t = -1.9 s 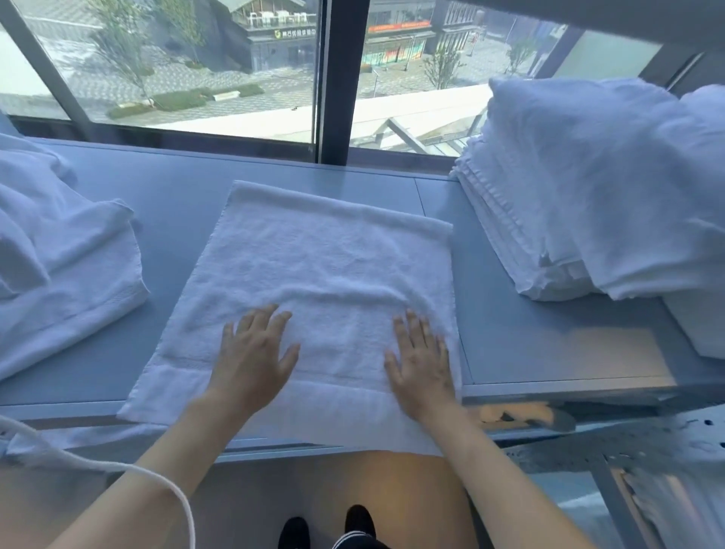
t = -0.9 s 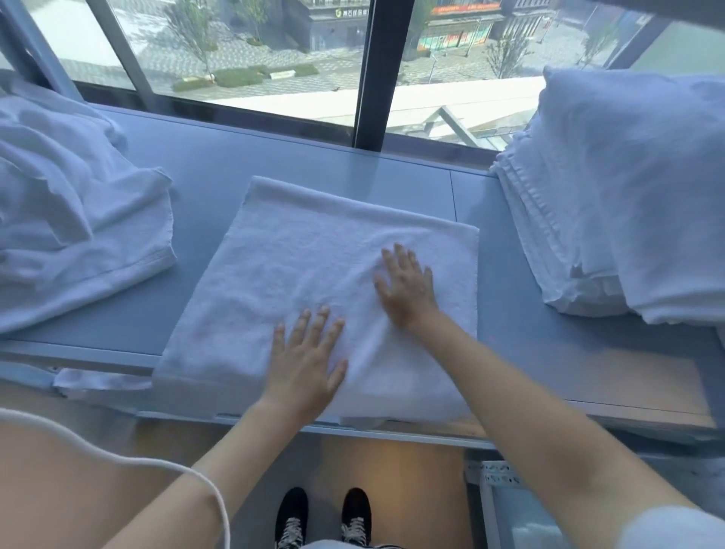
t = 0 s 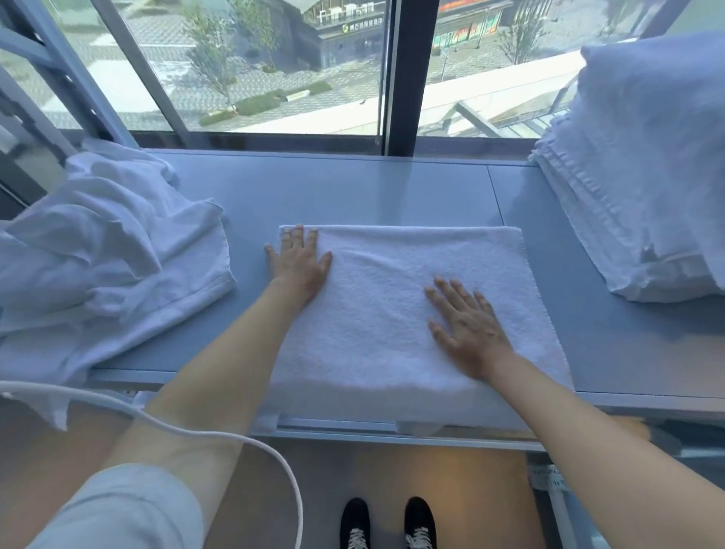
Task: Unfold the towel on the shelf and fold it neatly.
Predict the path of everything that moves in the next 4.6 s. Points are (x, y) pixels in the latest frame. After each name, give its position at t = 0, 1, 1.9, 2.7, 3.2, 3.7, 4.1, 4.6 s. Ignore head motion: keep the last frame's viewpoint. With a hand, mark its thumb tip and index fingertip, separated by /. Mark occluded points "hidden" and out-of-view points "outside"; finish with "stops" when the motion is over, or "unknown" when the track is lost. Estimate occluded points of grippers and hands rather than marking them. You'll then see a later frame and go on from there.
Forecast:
white terry towel: (406, 320) (399, 341) (397, 369) outside outside (410, 498) (418, 388) (422, 326)
left hand: (328, 253)/(312, 230) (372, 383)/(367, 336) (317, 394)/(320, 379) outside outside (209, 458)/(233, 450) (258, 340)/(281, 329) (302, 286)/(315, 252)
right hand: (433, 320)/(431, 285) (431, 377)/(434, 330) (514, 405)/(494, 383) outside outside (642, 493)/(609, 455) (591, 355)/(566, 338) (538, 295)/(530, 264)

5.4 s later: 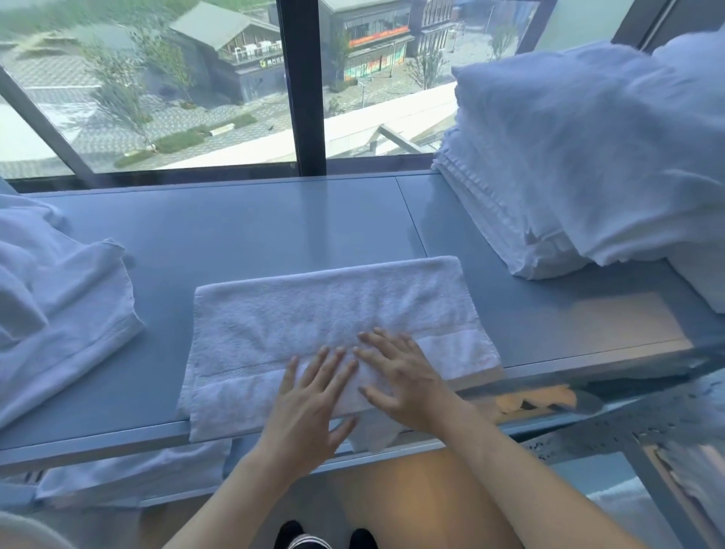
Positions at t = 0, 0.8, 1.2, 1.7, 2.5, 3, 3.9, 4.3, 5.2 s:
white terry towel: (336, 337) (341, 335) (343, 317) (340, 330) (339, 327) (341, 347) (356, 362) (351, 365) outside
left hand: (354, 413)/(350, 360) (218, 419)/(256, 370) (186, 274)/(219, 248) (192, 419)/(231, 365) (261, 321)/(257, 292) (288, 380)/(259, 347) (348, 391)/(330, 351) (337, 424)/(331, 370) outside
right hand: (362, 383)/(355, 345) (459, 371)/(418, 343) (457, 237)/(443, 228) (481, 368)/(442, 347) (408, 298)/(412, 270) (348, 334)/(371, 300) (385, 362)/(369, 333) (388, 412)/(374, 350) outside/(291, 540)

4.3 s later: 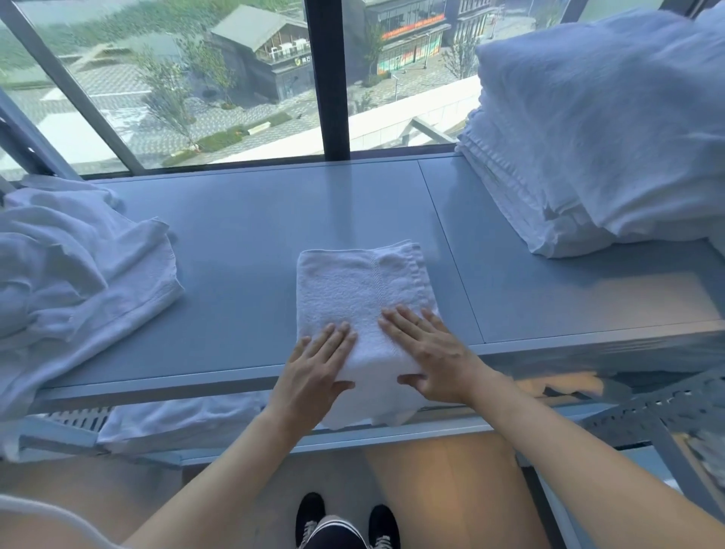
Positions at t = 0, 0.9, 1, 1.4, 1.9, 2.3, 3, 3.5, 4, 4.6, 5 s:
white terry towel: (365, 331) outside outside outside (407, 413) (386, 341) (351, 302) (327, 288) (327, 290) (330, 289) (354, 281)
left hand: (350, 384)/(346, 334) (207, 540)/(215, 503) outside/(200, 533) outside/(258, 539) (338, 371)/(355, 346) (314, 315)/(312, 297) (282, 321)/(300, 292) (282, 330)/(288, 316) (292, 355)/(306, 328) (299, 331)/(308, 322) (326, 314)/(332, 287)
right hand: (399, 376)/(386, 317) (330, 490)/(302, 468) (325, 515)/(294, 494) (365, 537)/(358, 510) (468, 354)/(442, 335) (418, 272)/(397, 265) (330, 308)/(344, 282) (319, 316)/(317, 286) (347, 325)/(344, 296) (359, 343)/(375, 298) (359, 304)/(366, 273)

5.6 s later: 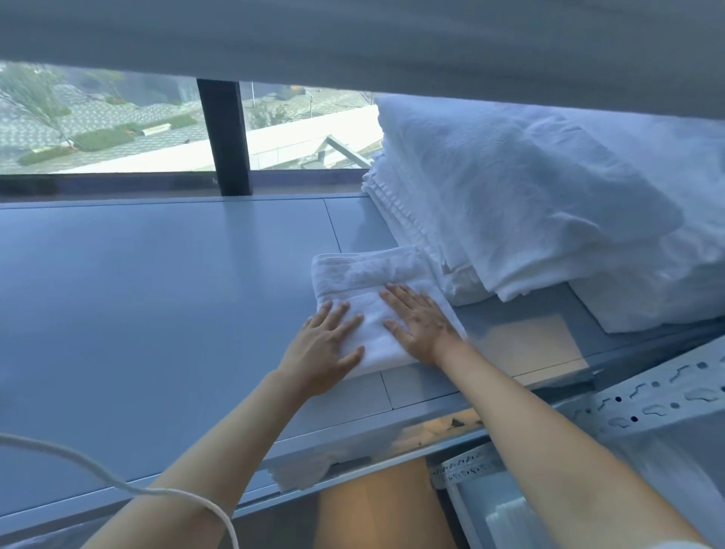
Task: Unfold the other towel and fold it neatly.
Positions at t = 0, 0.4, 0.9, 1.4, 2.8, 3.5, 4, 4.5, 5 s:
white terry towel: (379, 309) (387, 308) (400, 304) stops
white towel with dark label: outside outside outside outside (143, 364) (168, 388) (173, 405) (196, 435) (195, 420)
left hand: (361, 345)/(359, 311) (350, 341)/(348, 311) (70, 359)/(69, 322) outside (61, 369)/(66, 318) (98, 427)/(152, 405) (105, 401)/(129, 354) (147, 385)/(167, 350) (123, 401)/(113, 356)
right hand: (388, 319)/(384, 290) (389, 317)/(386, 287) (157, 336)/(158, 296) outside (189, 325)/(203, 305) (184, 326)/(194, 271) (264, 393)/(234, 377) (238, 372)/(234, 362) (232, 336)/(243, 301)

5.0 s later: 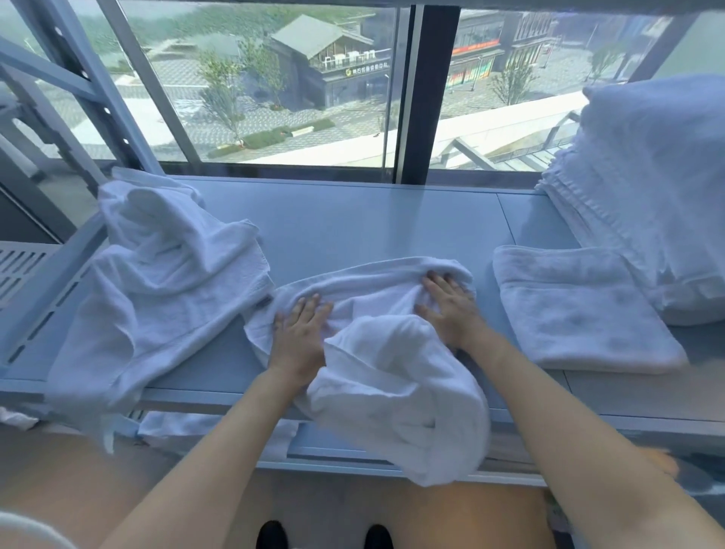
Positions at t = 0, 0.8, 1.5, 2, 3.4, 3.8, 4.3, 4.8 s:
white towel with dark label: (385, 368) (389, 386) (317, 378) (294, 356) (367, 372) (362, 362) (372, 347) (369, 344)
left hand: (334, 337)/(329, 301) (351, 354)/(357, 321) (263, 304)/(271, 279) (242, 317)/(251, 292) (304, 361)/(298, 330) (291, 335)/(294, 308) (305, 285)/(304, 263) (368, 368)/(365, 329)
right hand: (417, 305)/(425, 277) (450, 344)/(454, 305) (364, 306)/(364, 271) (338, 307)/(335, 273) (430, 357)/(435, 317) (441, 355)/(439, 323) (426, 294)/(431, 265) (430, 290)/(437, 261)

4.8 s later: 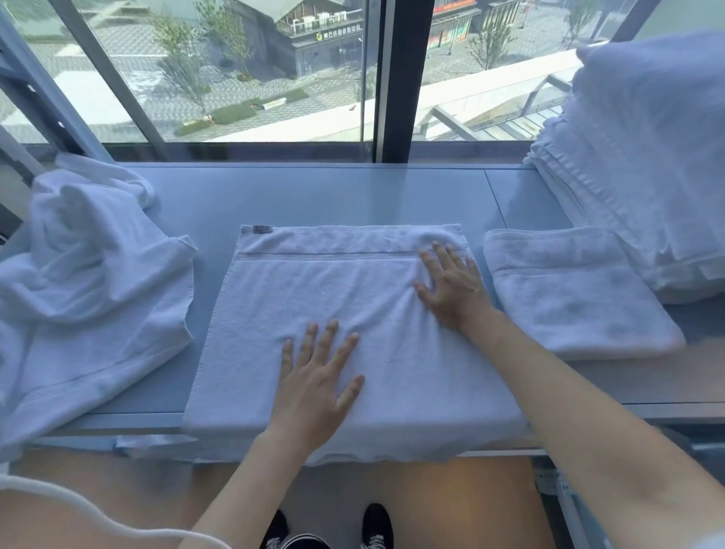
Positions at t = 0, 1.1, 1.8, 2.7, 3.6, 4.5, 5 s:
white towel with dark label: (357, 345) (360, 321) (360, 320) (363, 331) (347, 374) outside outside
left hand: (357, 374)/(351, 330) (360, 292)/(356, 262) (353, 372)/(342, 330) (278, 390)/(277, 346) (231, 446)/(243, 437) outside outside
right hand: (419, 281)/(425, 249) (397, 283)/(399, 251) (354, 368)/(345, 328) (377, 400)/(370, 354) (491, 440)/(461, 403) outside outside

